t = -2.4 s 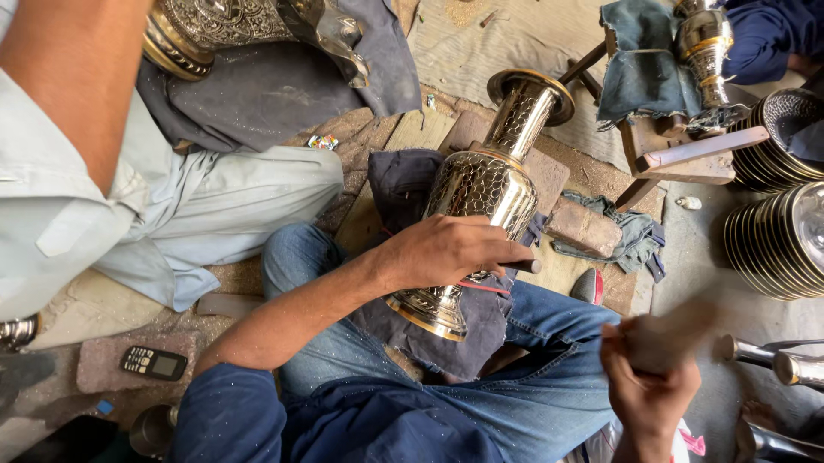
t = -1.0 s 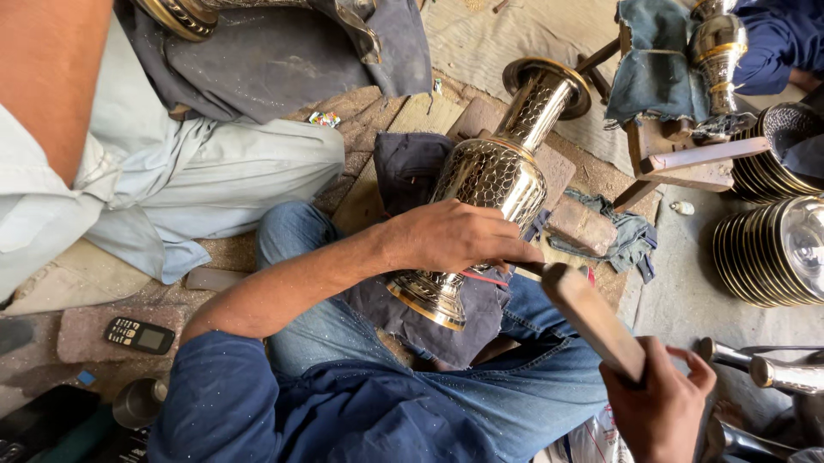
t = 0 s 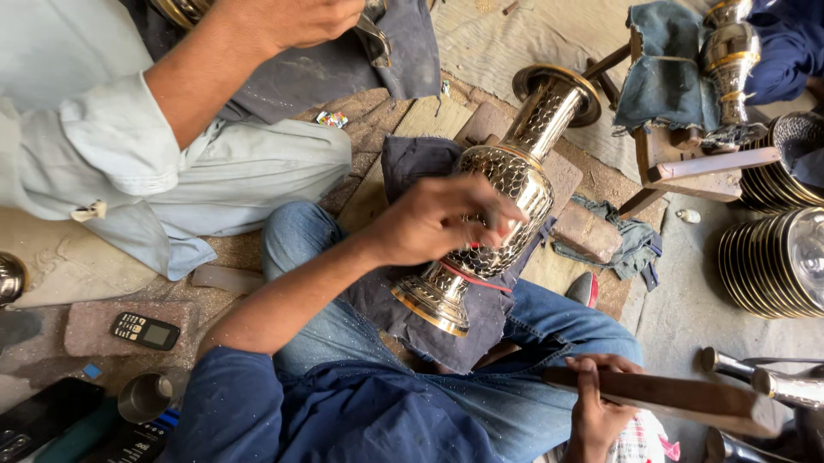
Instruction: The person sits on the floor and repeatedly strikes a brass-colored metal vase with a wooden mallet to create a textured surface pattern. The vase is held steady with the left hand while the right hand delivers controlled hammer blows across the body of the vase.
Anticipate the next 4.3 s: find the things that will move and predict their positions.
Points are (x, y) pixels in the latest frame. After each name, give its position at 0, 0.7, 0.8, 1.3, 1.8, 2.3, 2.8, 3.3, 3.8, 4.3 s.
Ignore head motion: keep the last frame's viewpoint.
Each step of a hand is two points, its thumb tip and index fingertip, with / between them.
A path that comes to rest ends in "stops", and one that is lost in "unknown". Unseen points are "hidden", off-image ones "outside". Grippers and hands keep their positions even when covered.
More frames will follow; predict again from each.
wooden mallet stick: (663, 396) (602, 261) (591, 258) (668, 264) (685, 275) (639, 274) (572, 272) (567, 271) (588, 273) (592, 288)
small metal chisel: (487, 221) (496, 249) (496, 248) (501, 253) (505, 255) (510, 253) (511, 255) (513, 258) (514, 261) (514, 269)
left hand: (494, 244)/(504, 230) (492, 263)/(515, 235) (489, 262)/(515, 236) (489, 265)/(516, 241) (490, 266)/(525, 243) (496, 268)/(527, 245) (498, 268)/(532, 240) (496, 266)/(531, 251) (495, 276)/(525, 259) (498, 274)/(540, 262)
right hand: (586, 362)/(604, 356) (589, 301)/(625, 285) (586, 299)/(622, 272) (606, 283)/(638, 266) (614, 292)/(642, 283) (652, 304)/(676, 281) (595, 307)/(616, 293) (587, 312)/(611, 295) (581, 319)/(601, 304) (605, 316)/(625, 300)

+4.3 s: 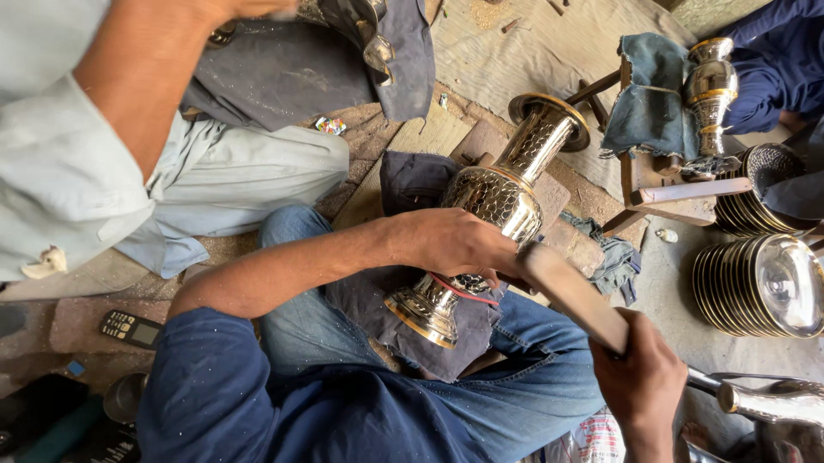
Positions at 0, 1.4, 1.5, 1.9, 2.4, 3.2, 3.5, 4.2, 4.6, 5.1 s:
wooden mallet stick: (582, 302) (629, 344) (606, 348) (690, 383) (684, 393) (676, 305) (583, 274) (563, 278) (653, 316) (608, 286)
small metal chisel: (514, 282) (523, 295) (523, 296) (526, 300) (525, 304) (525, 247) (528, 259) stops
left hand: (498, 286)/(539, 277) (500, 292)/(537, 291) (499, 295)/(539, 293) (501, 299)/(541, 298) (501, 301)/(540, 304) (516, 265)/(535, 238) (517, 276)/(543, 251) (511, 275)/(545, 250) (509, 272)/(544, 250) (505, 271)/(543, 251)
right hand: (593, 329)/(612, 316) (593, 347)/(619, 338) (587, 357)/(605, 341) (592, 340)/(600, 349) (594, 340)/(616, 349) (565, 323)/(577, 306) (587, 326)/(622, 308) (576, 316)/(601, 309) (584, 312)/(612, 301) (572, 322)/(596, 311)

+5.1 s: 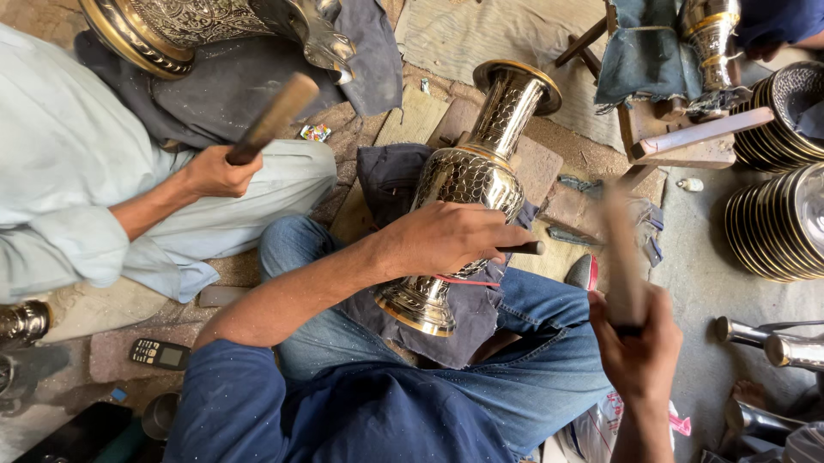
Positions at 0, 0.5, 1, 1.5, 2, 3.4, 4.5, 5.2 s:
wooden mallet stick: (622, 257) (686, 292) (595, 303) (578, 296) (651, 275) (542, 220) (545, 218) (548, 222)
small metal chisel: (521, 247) (527, 249) (530, 254) (524, 262) (506, 226) (501, 230) (502, 234) (508, 232)
left hand: (500, 260)/(535, 234) (500, 262)/(539, 235) (503, 269)/(539, 245) (498, 270)/(537, 253) (497, 244)/(513, 215) stops
right hand: (587, 301)/(613, 286) (588, 324)/(621, 308) (595, 341)/(624, 329) (576, 342)/(602, 331) (586, 320)/(607, 300) (586, 275)/(607, 244) (585, 269)/(610, 244) (598, 280)/(619, 255)

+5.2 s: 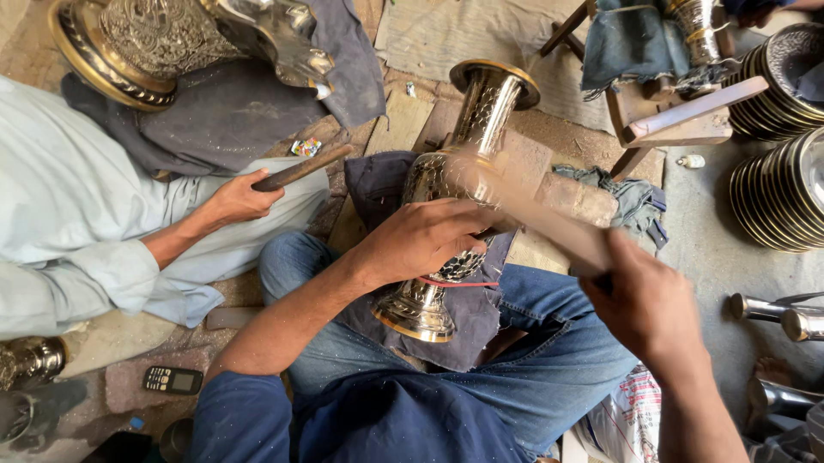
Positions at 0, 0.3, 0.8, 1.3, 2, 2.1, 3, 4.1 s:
wooden mallet stick: (534, 216) (543, 231) (570, 272) (610, 208) (508, 192) (526, 165) (656, 125) (602, 145)
small metal chisel: (491, 231) (488, 236) (489, 244) (457, 223) (454, 221) (458, 219) (469, 217) (455, 228)
left hand: (482, 251)/(499, 218) (485, 251)/(505, 220) (483, 260)/(503, 238) (462, 235)/(466, 215) (463, 234)/(465, 211) (461, 235)/(467, 207) (469, 238)/(481, 206) (461, 238)/(463, 212)
right hand: (590, 269)/(608, 242) (593, 286)/(625, 265) (621, 328)/(643, 304) (607, 283)/(641, 246) (590, 237)/(611, 198) (591, 242)/(619, 203) (589, 231)/(625, 199) (606, 255)/(640, 221)

